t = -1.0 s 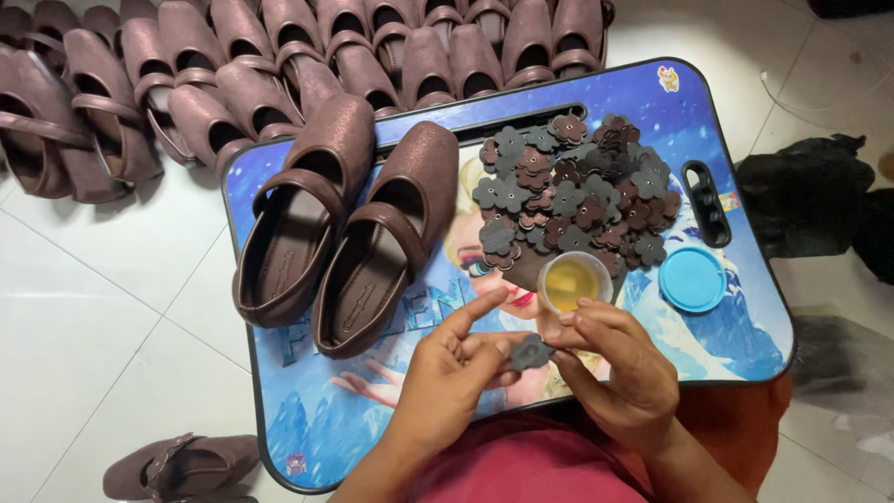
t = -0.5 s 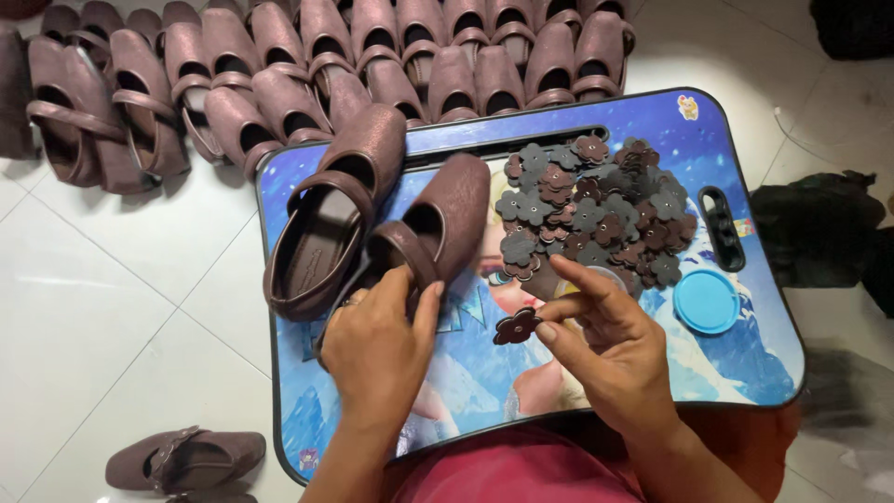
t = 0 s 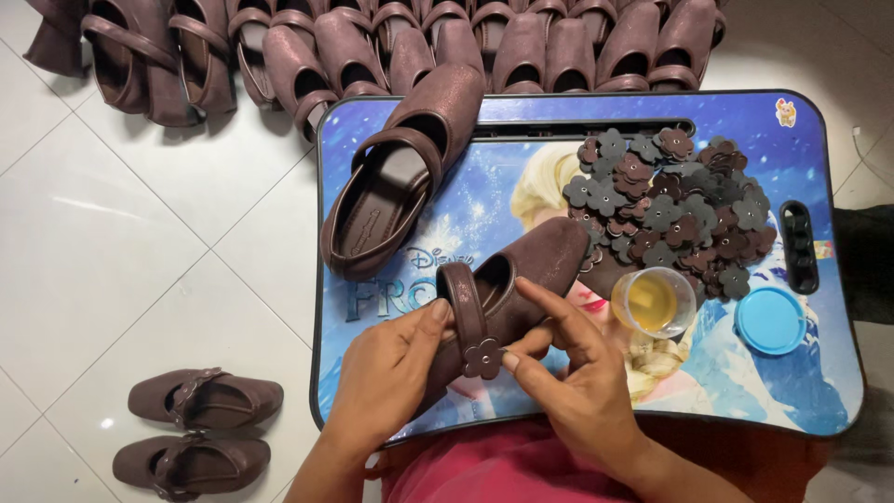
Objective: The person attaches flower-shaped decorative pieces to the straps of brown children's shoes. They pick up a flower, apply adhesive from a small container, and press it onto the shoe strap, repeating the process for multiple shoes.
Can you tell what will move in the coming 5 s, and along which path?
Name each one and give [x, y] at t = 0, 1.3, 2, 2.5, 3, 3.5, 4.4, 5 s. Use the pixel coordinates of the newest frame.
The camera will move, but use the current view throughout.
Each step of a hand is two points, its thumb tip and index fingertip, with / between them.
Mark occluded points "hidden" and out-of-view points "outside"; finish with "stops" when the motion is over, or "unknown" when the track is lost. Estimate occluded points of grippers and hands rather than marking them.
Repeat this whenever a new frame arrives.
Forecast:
brown strap shoe: [492, 307] [495, 293] [493, 302] [490, 297] [487, 305] [459, 294] [445, 386] [503, 343]
brown flower-shaped decoration: [483, 359] [470, 330] [472, 331] [457, 326] [459, 339] [433, 335] [444, 377] [526, 306]
left hand: [443, 305]/[464, 322] [480, 328]/[460, 335] [488, 330]/[442, 350] [472, 330]/[434, 343] [467, 344]/[440, 347] [443, 334]/[429, 332] [485, 440]/[448, 367] [465, 349]/[446, 357]
right hand: [513, 361]/[525, 285] [498, 347]/[531, 268] [648, 318]/[725, 256] [595, 239]/[552, 171] [680, 263]/[710, 206] [842, 328]/outside [726, 308]/[805, 235] [746, 310]/[851, 252]

